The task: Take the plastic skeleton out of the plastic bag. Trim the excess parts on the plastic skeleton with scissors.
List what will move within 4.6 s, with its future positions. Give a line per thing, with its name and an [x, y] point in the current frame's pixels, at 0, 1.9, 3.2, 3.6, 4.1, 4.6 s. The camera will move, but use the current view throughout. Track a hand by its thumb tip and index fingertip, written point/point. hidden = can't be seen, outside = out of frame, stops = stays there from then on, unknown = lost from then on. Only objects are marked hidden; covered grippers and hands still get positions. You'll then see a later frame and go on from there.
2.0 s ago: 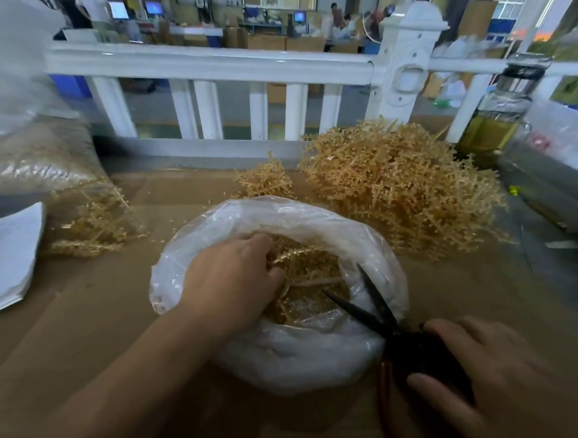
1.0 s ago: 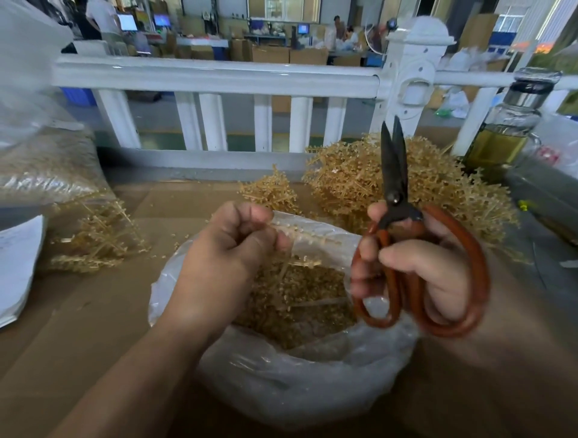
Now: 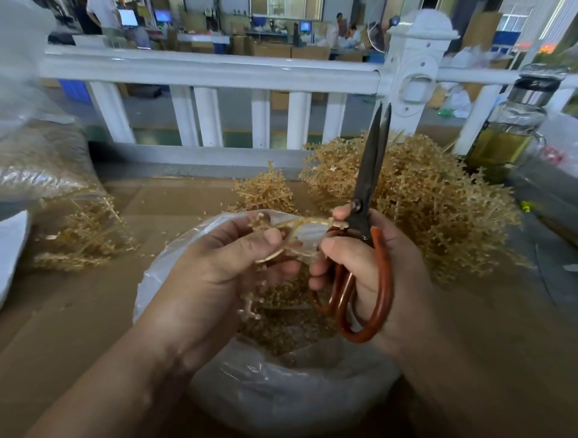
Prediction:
red-handled scissors: [359, 226] hidden [347, 285] [345, 284] [344, 282] [337, 279]
amber branched plastic skeleton: [287, 238] hidden [244, 194] [243, 195] [243, 195] [241, 191]

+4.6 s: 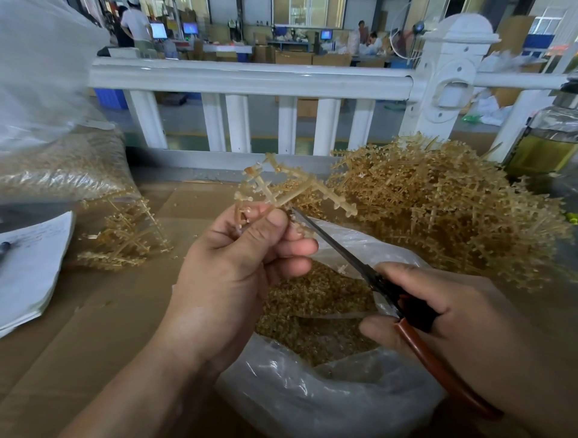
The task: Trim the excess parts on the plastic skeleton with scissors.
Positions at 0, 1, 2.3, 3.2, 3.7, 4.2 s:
red-handled scissors: [390, 293] [385, 298] [384, 297] [374, 298] [380, 296] [380, 296]
left hand: [285, 213]/[284, 222] [287, 221]/[285, 229] [283, 221]/[288, 229] [271, 215]/[279, 229] [277, 214]/[285, 234] [276, 215]/[285, 231]
right hand: [366, 346]/[350, 275] [356, 338]/[345, 260] [357, 332]/[357, 261] [343, 324]/[341, 273] [354, 321]/[356, 267] [354, 326]/[357, 256]

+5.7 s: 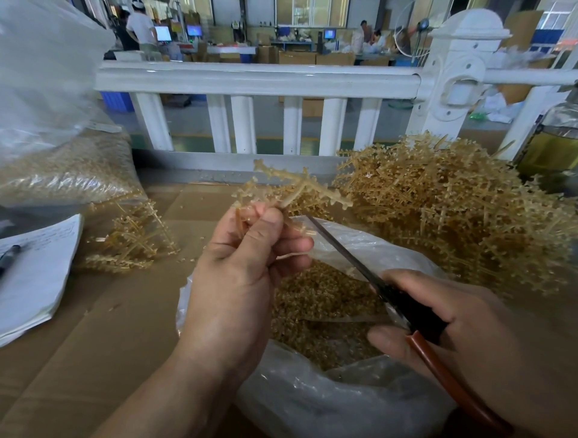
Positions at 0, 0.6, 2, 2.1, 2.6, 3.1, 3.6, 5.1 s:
red-handled scissors: [397, 300] [397, 299] [409, 303] [413, 304] [409, 307] [410, 305] [405, 305] [405, 303]
amber branched plastic skeleton: [285, 199] [296, 208] [306, 235] [306, 235] [309, 234] [311, 234] [310, 238] [316, 251]
left hand: [279, 212]/[283, 219] [288, 223]/[290, 231] [301, 225]/[307, 230] [302, 224]/[307, 228] [296, 223]/[299, 225] [309, 221]/[304, 225] [300, 223]/[299, 230] [296, 226]/[301, 229]
right hand: [378, 352]/[362, 290] [371, 323]/[367, 287] [379, 324]/[381, 291] [379, 323]/[381, 290] [380, 336]/[379, 302] [381, 330]/[384, 299] [377, 327]/[385, 305] [377, 329]/[369, 291]

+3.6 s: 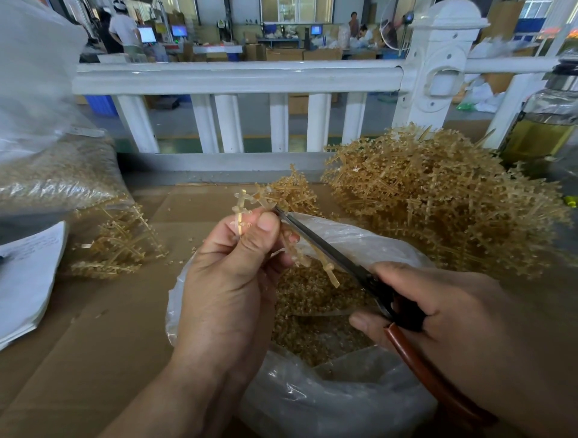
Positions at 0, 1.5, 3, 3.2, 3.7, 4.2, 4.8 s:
red-handled scissors: [381, 293] [380, 290] [365, 291] [367, 298] [373, 288] [379, 289] [380, 290]
amber branched plastic skeleton: [287, 233] [294, 245] [278, 248] [277, 251] [280, 247] [286, 254] [290, 256]
left hand: [278, 219]/[276, 225] [273, 222]/[278, 224] [268, 204]/[265, 224] [276, 209]/[262, 223] [263, 213]/[269, 223] [273, 218]/[279, 223] [274, 218]/[283, 228]
right hand: [353, 315]/[364, 294] [351, 317]/[349, 282] [362, 306]/[358, 283] [332, 341]/[337, 297] [354, 320]/[344, 258] [350, 319]/[351, 262] [354, 305]/[355, 264]

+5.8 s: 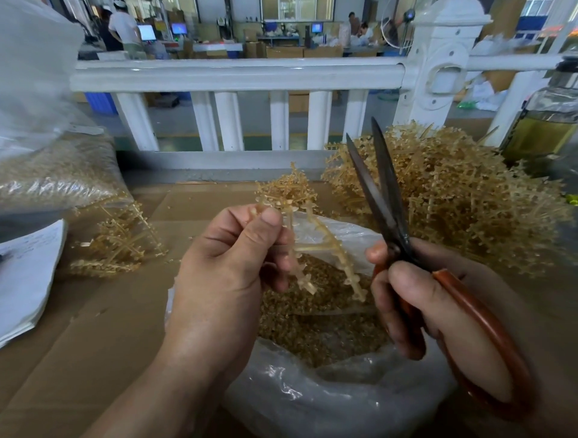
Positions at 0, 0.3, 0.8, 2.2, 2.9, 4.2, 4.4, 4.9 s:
red-handled scissors: [403, 256] [398, 254] [443, 236] [431, 258] [363, 303] [366, 295] [368, 294] [370, 298]
amber branched plastic skeleton: [300, 242] [324, 241] [341, 247] [247, 170] [235, 167] stops
left hand: [276, 214]/[284, 237] [294, 213]/[309, 240] [321, 272]/[338, 255] [240, 194]/[241, 198] [229, 193]/[229, 197] stops
right hand: [402, 269]/[363, 246] [364, 277]/[353, 255] [396, 260]/[394, 228] [416, 279]/[386, 229] [344, 355]/[330, 273] [341, 352]/[332, 274] [343, 349]/[334, 276] [342, 343]/[348, 304]

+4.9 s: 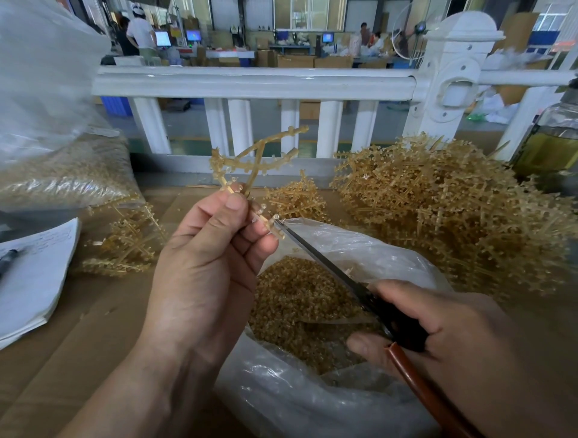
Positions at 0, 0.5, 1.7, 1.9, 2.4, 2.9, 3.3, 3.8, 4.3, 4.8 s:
amber branched plastic skeleton: [251, 177] [255, 182] [263, 186] [264, 185] [263, 190] [271, 192] [276, 192] [275, 189] [274, 188] [279, 190]
left hand: [243, 199]/[244, 207] [249, 205]/[248, 213] [257, 209]/[256, 218] [256, 208]/[256, 220] [256, 208]/[256, 220] [263, 214]/[263, 224] [267, 215]/[268, 225] [264, 213]/[266, 224] [263, 213]/[266, 224] [270, 212]/[270, 222]
right hand: [351, 353]/[356, 314] [350, 357]/[346, 301] [351, 348]/[351, 290] [350, 342]/[358, 301] [350, 351]/[342, 289] [357, 352]/[348, 290] [352, 343]/[353, 298] [354, 345]/[358, 302] [352, 347]/[359, 311] [352, 342]/[353, 291]

